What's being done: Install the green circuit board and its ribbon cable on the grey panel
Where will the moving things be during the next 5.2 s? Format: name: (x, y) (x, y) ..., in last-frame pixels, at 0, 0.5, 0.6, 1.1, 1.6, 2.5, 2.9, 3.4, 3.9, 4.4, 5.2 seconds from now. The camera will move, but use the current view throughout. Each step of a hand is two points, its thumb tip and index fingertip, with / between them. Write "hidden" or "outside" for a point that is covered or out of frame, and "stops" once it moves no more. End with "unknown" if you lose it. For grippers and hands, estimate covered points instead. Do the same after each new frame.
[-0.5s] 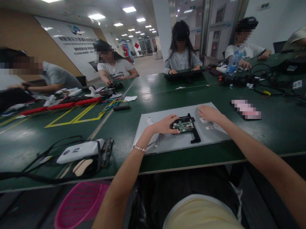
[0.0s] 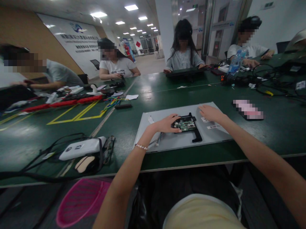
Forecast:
small translucent white tape strip: hidden hidden hidden (204, 112) (204, 109) (203, 106) (197, 108) (190, 113) hidden hidden hidden

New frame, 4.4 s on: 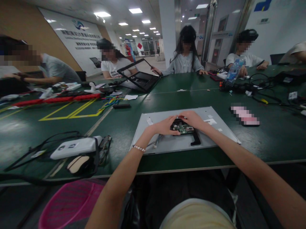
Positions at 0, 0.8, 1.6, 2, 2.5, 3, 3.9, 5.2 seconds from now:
small translucent white tape strip: hidden hidden hidden hidden (209, 114) (207, 120) (211, 119) (204, 122)
right hand: (181, 118)/(178, 119) (180, 119)/(176, 119) (182, 120)/(176, 119) (183, 119)/(177, 118) (209, 111)/(207, 111) (210, 122)/(207, 120) (215, 119)/(212, 117) (207, 122)/(205, 122)

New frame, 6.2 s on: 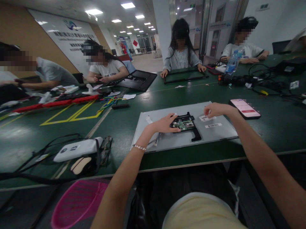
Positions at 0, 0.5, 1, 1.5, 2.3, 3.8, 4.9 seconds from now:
small translucent white tape strip: (205, 116) (207, 116) (206, 116) (205, 117) (199, 118) (197, 122) (197, 123)
right hand: (210, 117)/(206, 117) (211, 116)/(209, 116) (210, 116)/(208, 117) (208, 115)/(203, 116) (199, 117)/(197, 118) (196, 123)/(194, 122) (197, 125)/(197, 123)

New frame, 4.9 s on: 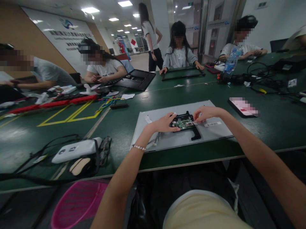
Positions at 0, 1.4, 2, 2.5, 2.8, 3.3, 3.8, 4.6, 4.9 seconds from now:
white tape strip: (148, 119) (150, 122) (156, 116) (162, 132) (160, 130) (162, 133) (163, 133) stops
left hand: (180, 130)/(177, 114) (148, 118)/(147, 116) (150, 115)/(151, 115) (157, 128)/(157, 128) (158, 126)/(159, 124) (163, 134)/(160, 133) (163, 134)/(158, 131) stops
right hand: (196, 124)/(196, 122) (193, 115)/(193, 117) (191, 109)/(187, 106) (174, 138)/(165, 130) (171, 152)/(163, 141) (171, 154)/(163, 144) (171, 154)/(164, 145) stops

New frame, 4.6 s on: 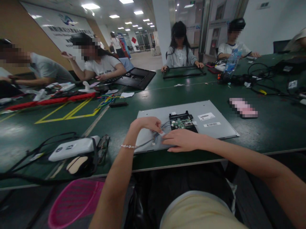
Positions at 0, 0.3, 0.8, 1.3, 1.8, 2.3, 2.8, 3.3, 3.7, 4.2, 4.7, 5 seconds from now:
right hand: (169, 152)/(164, 146) (169, 151)/(163, 146) (170, 150)/(165, 146) (171, 148)/(168, 146) (174, 139)/(169, 138) (189, 115)/(190, 117) (195, 123)/(194, 124) (196, 125)/(194, 124) (198, 125)/(194, 123) (199, 123)/(198, 125) (201, 117)/(201, 119) (193, 115)/(193, 116)

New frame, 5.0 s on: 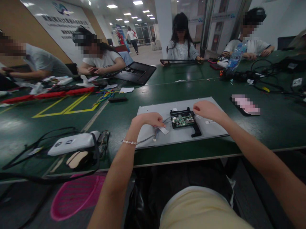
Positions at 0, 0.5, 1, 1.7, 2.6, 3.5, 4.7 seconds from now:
white tape strip: (164, 130) (164, 130) (162, 129) (159, 118) (159, 118) hidden hidden
left hand: (164, 127)/(157, 127) (165, 127)/(157, 127) (159, 127)/(160, 122) (152, 123)/(149, 122) (164, 112)/(164, 108) (177, 117)/(180, 113) (177, 116)/(181, 112)
right hand: (194, 111)/(195, 113) (183, 116)/(179, 110) (181, 126)/(176, 116) stops

